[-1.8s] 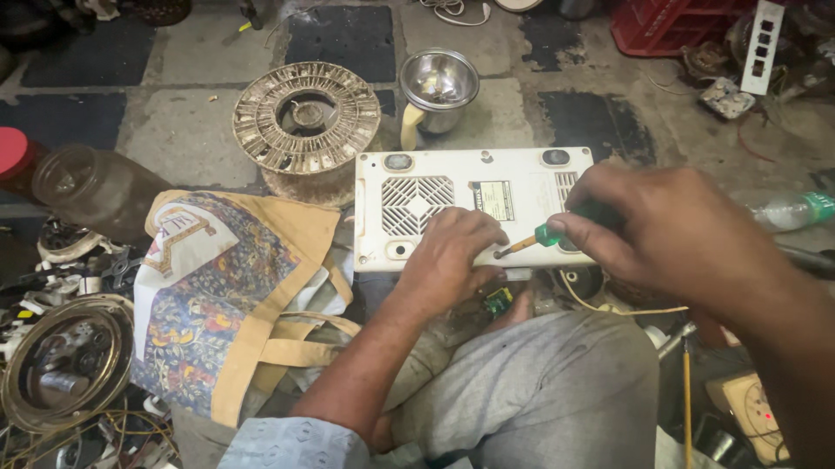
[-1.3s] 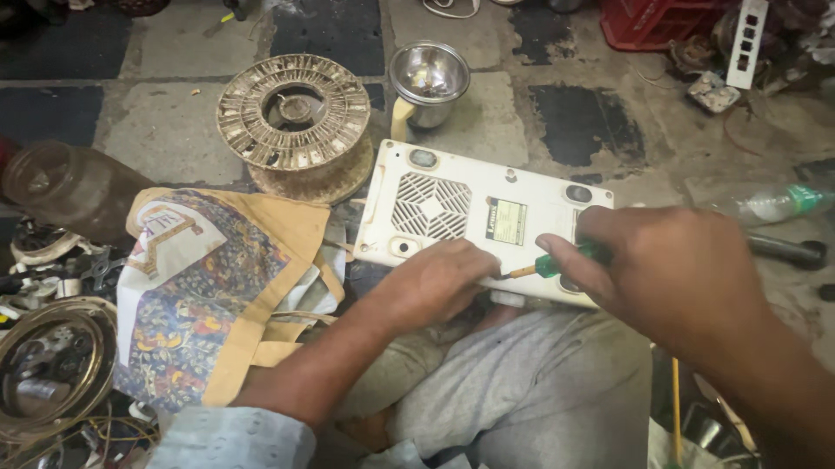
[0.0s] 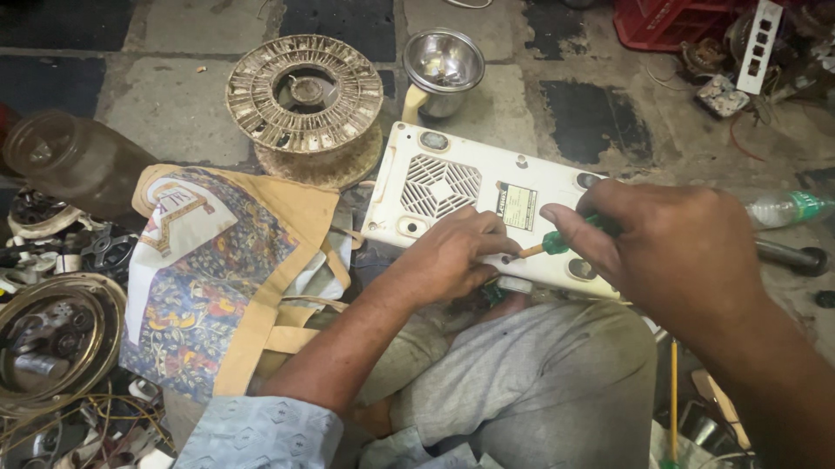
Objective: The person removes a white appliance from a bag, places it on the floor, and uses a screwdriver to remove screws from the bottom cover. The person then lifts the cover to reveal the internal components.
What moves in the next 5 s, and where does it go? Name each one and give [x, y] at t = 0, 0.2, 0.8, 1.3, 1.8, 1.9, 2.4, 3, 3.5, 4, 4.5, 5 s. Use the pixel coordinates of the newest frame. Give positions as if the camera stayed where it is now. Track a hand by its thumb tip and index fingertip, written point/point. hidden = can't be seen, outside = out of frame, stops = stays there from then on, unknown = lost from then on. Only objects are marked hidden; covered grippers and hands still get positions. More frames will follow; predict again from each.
green-handled screwdriver with yellow shaft: [555, 242] [553, 242] [547, 244] [545, 243] [553, 245] [552, 242] [553, 244] [584, 234] [585, 257] [548, 322] [545, 332] [572, 305]
left hand: [490, 278]/[520, 252] [490, 278]/[520, 251] [496, 281]/[518, 253] [496, 279]/[516, 258] [494, 279]/[517, 254] [494, 279]/[518, 250] [494, 277]/[521, 235] stops
right hand: [552, 225]/[589, 225] [550, 219]/[590, 219] [560, 247]/[556, 209] [553, 255]/[559, 207] [562, 255]/[573, 219] [562, 254]/[573, 213] [555, 258]/[564, 211] [627, 258]/[609, 226] [613, 279]/[615, 247] [550, 369]/[560, 332] [547, 386]/[552, 361] [593, 355]/[607, 322]

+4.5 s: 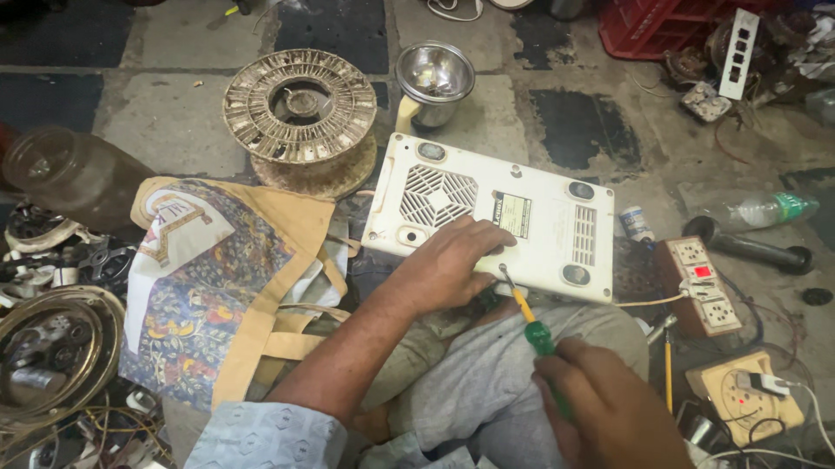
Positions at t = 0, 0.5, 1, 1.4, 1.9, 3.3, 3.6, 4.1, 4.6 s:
green-handled screwdriver with yellow shaft: [538, 336] [563, 309] [572, 292] [564, 298] [553, 265] [596, 278] [598, 248] [575, 225] [586, 242]
left hand: [490, 282]/[512, 242] [491, 282]/[512, 242] [489, 281]/[510, 242] [489, 281]/[511, 241] [489, 280]/[511, 241] [492, 284]/[503, 263] [493, 285]/[505, 260] [489, 280]/[503, 253] [490, 280]/[502, 247]
right hand: [541, 388]/[545, 364] [584, 358]/[596, 325] [596, 334]/[607, 309] [583, 330]/[603, 302] [575, 264]/[600, 250] [662, 277]/[653, 270] [657, 228]/[644, 223] [628, 194]/[616, 192] [639, 228]/[636, 218]

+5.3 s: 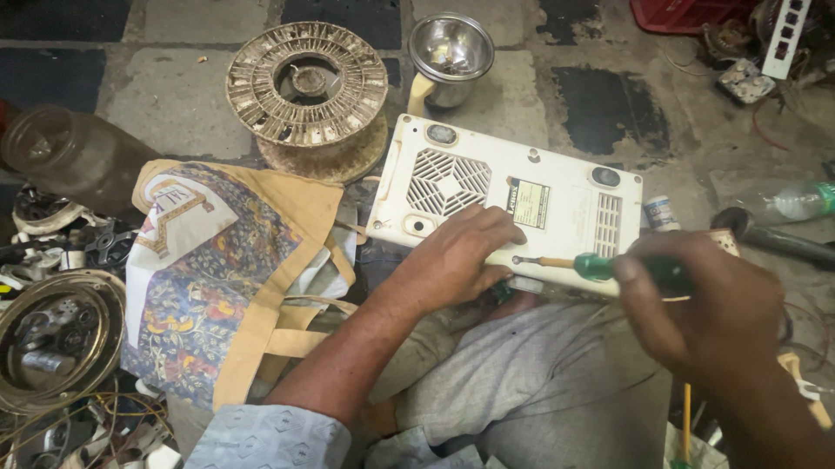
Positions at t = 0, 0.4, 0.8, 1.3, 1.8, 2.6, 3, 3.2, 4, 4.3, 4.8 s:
green-handled screwdriver with yellow shaft: [588, 266] [622, 258] [616, 267] [597, 257] [600, 253] [585, 276] [604, 312] [597, 330] [751, 325] [739, 316] [710, 322]
left hand: [504, 275]/[521, 241] [503, 276]/[519, 242] [502, 276]/[519, 242] [500, 276]/[516, 242] [500, 276]/[515, 241] [497, 276]/[514, 241] [494, 276]/[510, 243] [491, 276]/[507, 243] [501, 285]/[510, 261] [468, 285]/[503, 259] [469, 280]/[500, 260]
right hand: [627, 264]/[637, 254] [690, 243]/[694, 243] [680, 252]/[693, 256] [646, 234]/[669, 233] [651, 242]/[674, 236] [620, 286]/[642, 278] [667, 329]/[669, 330] [663, 346]/[663, 343] [834, 353]/outside [802, 340]/outside [750, 353]/[806, 324]

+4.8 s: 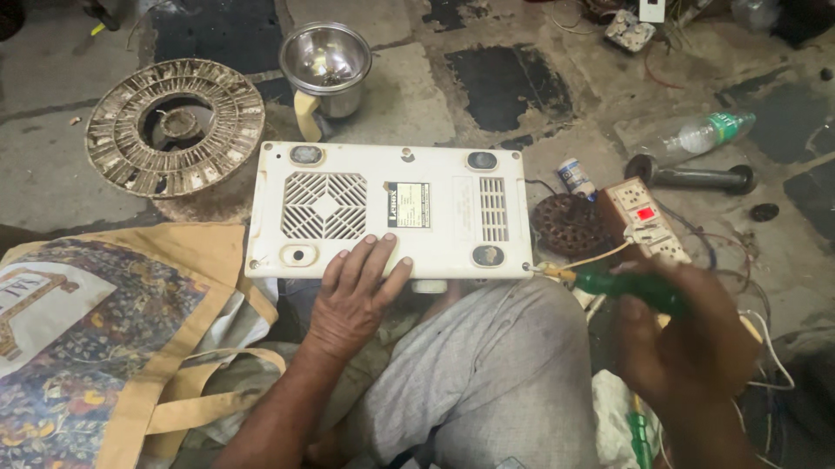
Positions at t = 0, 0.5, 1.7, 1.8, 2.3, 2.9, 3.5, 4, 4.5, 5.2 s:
white plastic appliance with vented base: [389, 210] [391, 209] [375, 222] stops
green-handled screwdriver with yellow shaft: [590, 280] [566, 264] [539, 312] [539, 317] [535, 324] [542, 317] [563, 317] [555, 313] [552, 317] [607, 286]
left hand: [387, 286]/[406, 261] [391, 281]/[408, 261] [476, 328]/[511, 309] [477, 329]/[511, 311] [477, 330]/[508, 306] [477, 330]/[507, 298] [477, 329]/[517, 311] [477, 331]/[514, 308] [481, 333]/[515, 312] [464, 334]/[458, 272]
right hand: [630, 302]/[664, 264] [597, 279]/[591, 208] [558, 323]/[583, 276] [554, 331]/[578, 287] [567, 353]/[544, 305] [556, 355]/[546, 310] [581, 345]/[599, 309] [560, 334]/[596, 302] [563, 339]/[594, 305] [674, 318]/[699, 257]

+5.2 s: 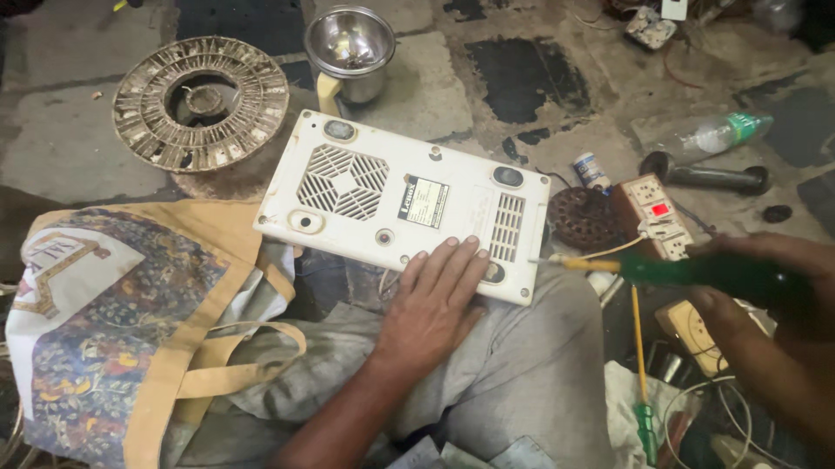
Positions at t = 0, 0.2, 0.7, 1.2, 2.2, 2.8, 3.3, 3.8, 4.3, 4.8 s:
green-handled screwdriver with yellow shaft: [635, 267] [623, 287] [602, 291] [608, 297] [595, 324] [605, 324] [606, 320] [562, 303] hidden hidden
left hand: [486, 313]/[483, 252] [487, 312]/[481, 256] [487, 310]/[482, 256] [485, 312]/[481, 258] [477, 309]/[477, 259] [477, 305]/[477, 257] [476, 309]/[478, 259] [471, 310]/[476, 260] [471, 306]/[477, 260] [468, 303]/[476, 260]
right hand: [701, 298]/[729, 240] [679, 323]/[695, 268] [648, 320]/[654, 268] [646, 314]/[662, 279] [619, 358]/[636, 326] [640, 365]/[661, 348] [638, 352]/[663, 325] [589, 340]/[595, 310] [572, 332]/[560, 301] [558, 333]/[542, 291]

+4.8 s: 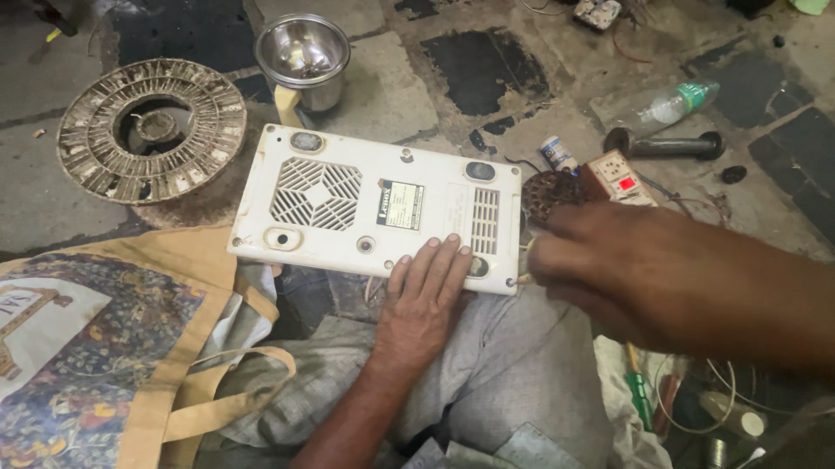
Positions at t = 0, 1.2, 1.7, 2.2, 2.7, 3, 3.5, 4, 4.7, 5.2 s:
green-handled screwdriver with yellow shaft: hidden [574, 266] [569, 266] [567, 270] [559, 275] [563, 276] [563, 278] [561, 279] [547, 278] [548, 273]
left hand: [462, 295]/[465, 250] [470, 304]/[515, 277] [468, 302]/[511, 278] [467, 303]/[510, 276] [469, 303]/[512, 272] [469, 302]/[513, 272] [469, 301]/[512, 275] [469, 302]/[514, 276] [467, 301]/[503, 265] [462, 301]/[502, 262]
right hand: [556, 310]/[535, 271] [591, 278]/[605, 251] [587, 282]/[599, 251] [582, 288]/[596, 257] [572, 306]/[590, 270] [576, 309]/[595, 277] [578, 310]/[594, 276] [579, 315]/[596, 281] [564, 313]/[585, 285] [575, 292]/[561, 257]

